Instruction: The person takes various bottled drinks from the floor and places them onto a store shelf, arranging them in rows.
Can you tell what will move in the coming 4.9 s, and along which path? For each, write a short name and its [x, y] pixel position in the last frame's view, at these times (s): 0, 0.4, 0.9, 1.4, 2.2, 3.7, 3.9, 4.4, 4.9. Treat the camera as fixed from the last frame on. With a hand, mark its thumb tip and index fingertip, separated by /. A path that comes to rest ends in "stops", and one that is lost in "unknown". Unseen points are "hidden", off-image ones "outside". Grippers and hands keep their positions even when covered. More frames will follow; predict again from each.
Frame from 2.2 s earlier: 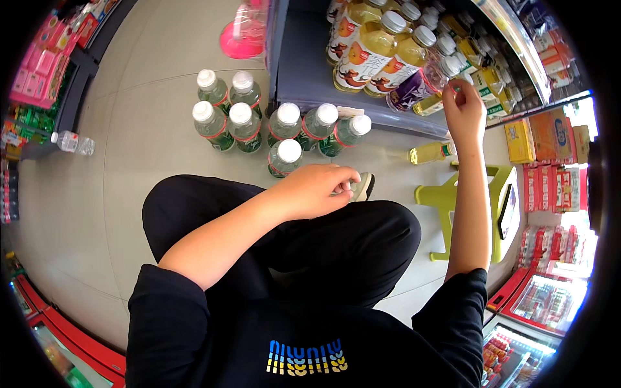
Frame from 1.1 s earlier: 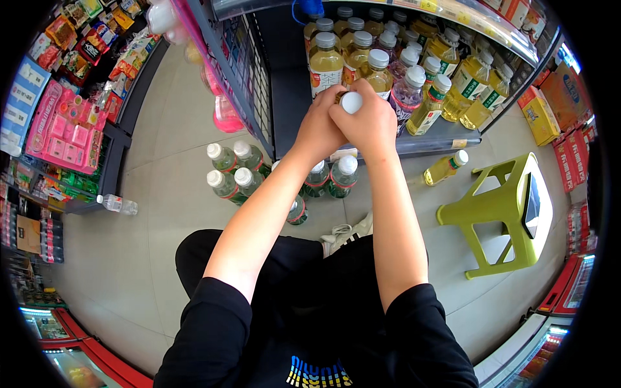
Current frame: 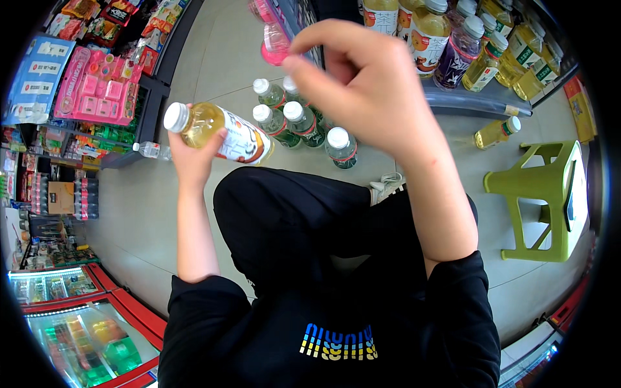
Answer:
yellow drink bottle with white fruit label: [223, 134] [234, 129] [238, 114] [245, 122] [239, 112] stops
yellow drink bottle with white fruit label: [380, 16] [380, 16] [380, 16] [380, 16] [380, 16] [381, 37] [376, 38] [364, 35] [214, 154]
left hand: [226, 128]/[193, 105] [238, 117]/[215, 108] [251, 113]/[228, 103] [245, 113]/[232, 105] [371, 12]/outside [393, 50]/[372, 24] [389, 56]/[364, 24] [377, 80]/[339, 14] [231, 163]/[206, 124]
right hand: [295, 72]/[300, 55] [333, 49]/[339, 42] [385, 26]/[390, 27] [423, 29]/[433, 18] [408, 27]/[421, 13] [399, 30]/[393, 27] [391, 31]/[386, 30] [384, 56]/[378, 30] [240, 174]/[238, 126]

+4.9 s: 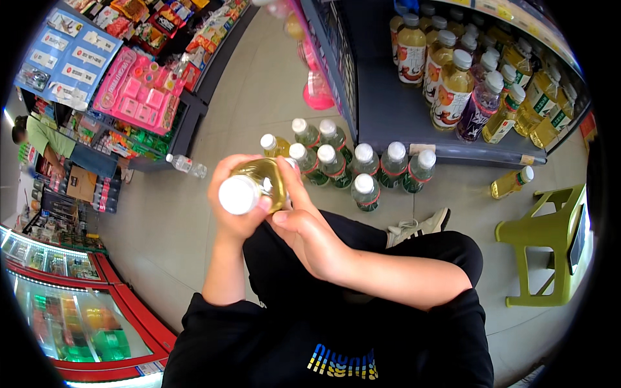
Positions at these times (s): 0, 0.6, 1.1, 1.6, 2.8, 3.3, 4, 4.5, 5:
yellow drink bottle with white fruit label: [260, 186] [248, 182] [277, 178] [277, 176] [319, 170] stops
yellow drink bottle with white fruit label: [452, 92] [452, 92] [452, 92] [452, 92] [452, 92] [453, 85] [452, 71] [451, 74] [452, 100]
left hand: [270, 196]/[251, 157] [245, 185]/[235, 165] [280, 178]/[273, 165] [282, 173]/[275, 170] [324, 126]/[327, 115] [420, 62]/[427, 54] [450, 64]/[444, 55] [440, 49]/[441, 49] [424, 53]/[433, 59]
right hand: [279, 207]/[278, 162] [269, 204]/[261, 176] [295, 181]/[291, 172] [288, 189]/[287, 181] [329, 126]/[324, 137] [449, 75]/[468, 63] [446, 64]/[461, 66] [449, 69]/[451, 59] [424, 70]/[430, 59]

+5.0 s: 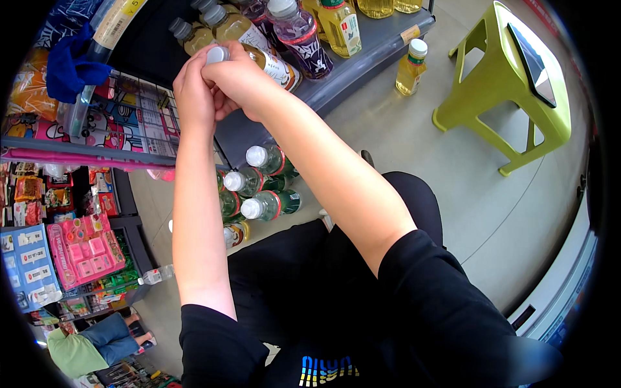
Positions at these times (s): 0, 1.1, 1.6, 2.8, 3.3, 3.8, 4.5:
yellow drink bottle with white fruit label: [260, 66] [178, 225] [202, 251] [229, 229] [233, 232] stops
yellow drink bottle with white fruit label: [241, 31] [241, 31] [241, 31] [241, 31] [241, 31] [241, 31] [229, 37]
left hand: [198, 57]/[217, 48] [75, 268]/[82, 223] [143, 297]/[151, 271] [211, 241]/[205, 232] [187, 233]/[180, 217] [203, 83]/[188, 62] [241, 20]/[222, 16]
right hand: [202, 76]/[216, 51] [109, 315]/[111, 243] [173, 312]/[171, 277] [208, 251]/[206, 233] [195, 245]/[192, 235] [214, 66]/[215, 55] [235, 37]/[250, 26]

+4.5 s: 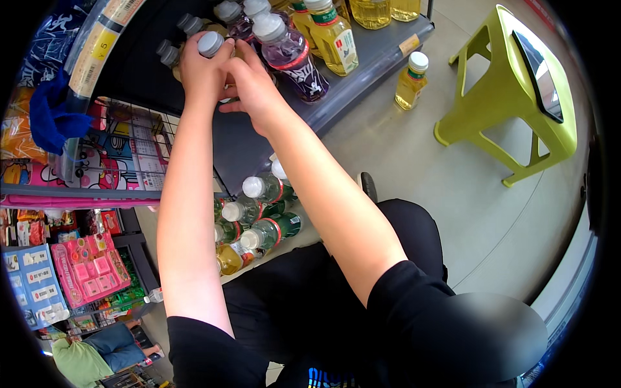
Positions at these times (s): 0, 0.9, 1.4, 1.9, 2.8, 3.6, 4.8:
yellow drink bottle with white fruit label: [218, 60] hidden hidden [171, 274] [285, 246] [284, 218] [290, 213]
left hand: [229, 41]/[210, 37] [219, 79]/[216, 80] [118, 145]/[121, 136] [99, 282]/[99, 257] [302, 267]/[277, 230] [316, 250]/[287, 210] [191, 149]/[178, 126]
right hand: [221, 64]/[239, 47] [199, 90]/[200, 80] [91, 229]/[109, 179] [145, 363]/[126, 287] [274, 261]/[269, 240] [290, 226]/[284, 213] [208, 87]/[215, 60]

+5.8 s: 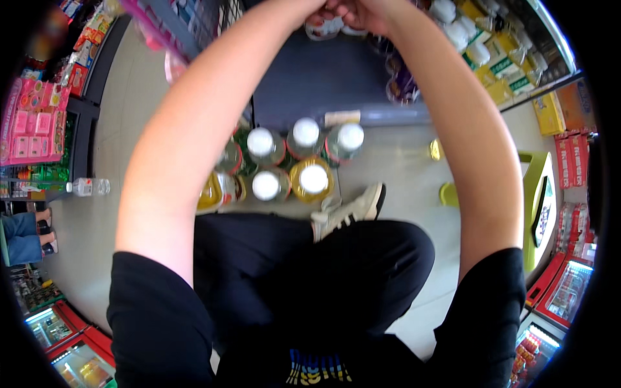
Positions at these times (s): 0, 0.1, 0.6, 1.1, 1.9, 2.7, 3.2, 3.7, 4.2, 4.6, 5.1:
yellow drink bottle with white fruit label: [324, 26] [325, 33] [321, 120] [199, 355] [187, 255] [215, 224] [225, 217] [224, 215] [229, 207] [231, 206] [238, 206]
left hand: outside outside outside/[363, 17] outside/[207, 128] [158, 227]/[159, 156] [217, 190]/[219, 187] [232, 185]/[227, 188] [229, 183]/[224, 187] [232, 180]/[223, 186] [233, 181]/[225, 185] [244, 192]/[234, 184]
right hand: outside outside [320, 17]/[304, 4] [126, 384]/[112, 305] [176, 236]/[153, 206] [208, 226]/[209, 188] [220, 226]/[227, 189] [212, 227]/[223, 191] [207, 208]/[222, 184] [211, 208]/[222, 187] [231, 214]/[244, 175]

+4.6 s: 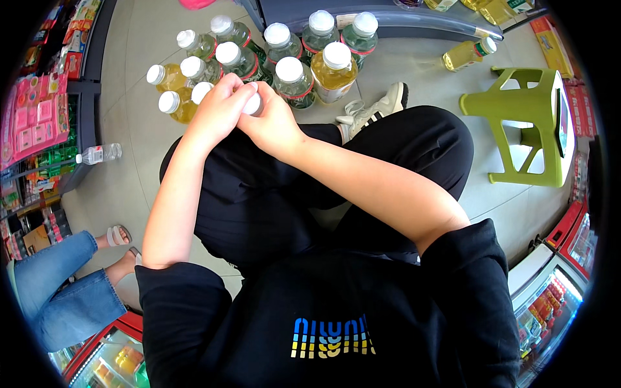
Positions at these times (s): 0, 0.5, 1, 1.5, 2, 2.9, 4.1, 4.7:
yellow drink bottle with white fruit label: [251, 105] [266, 99] [265, 103] [268, 103] [268, 106] hidden hidden hidden
left hand: [251, 84]/[243, 94] [264, 90]/[252, 90] [276, 102]/[254, 92] [277, 102]/[256, 88] [272, 104]/[251, 90] outside outside outside
right hand: [230, 113]/[240, 93] [252, 114]/[262, 79] [392, 34]/[383, 20] [387, 67]/[382, 62] [381, 84]/[385, 85] outside outside outside

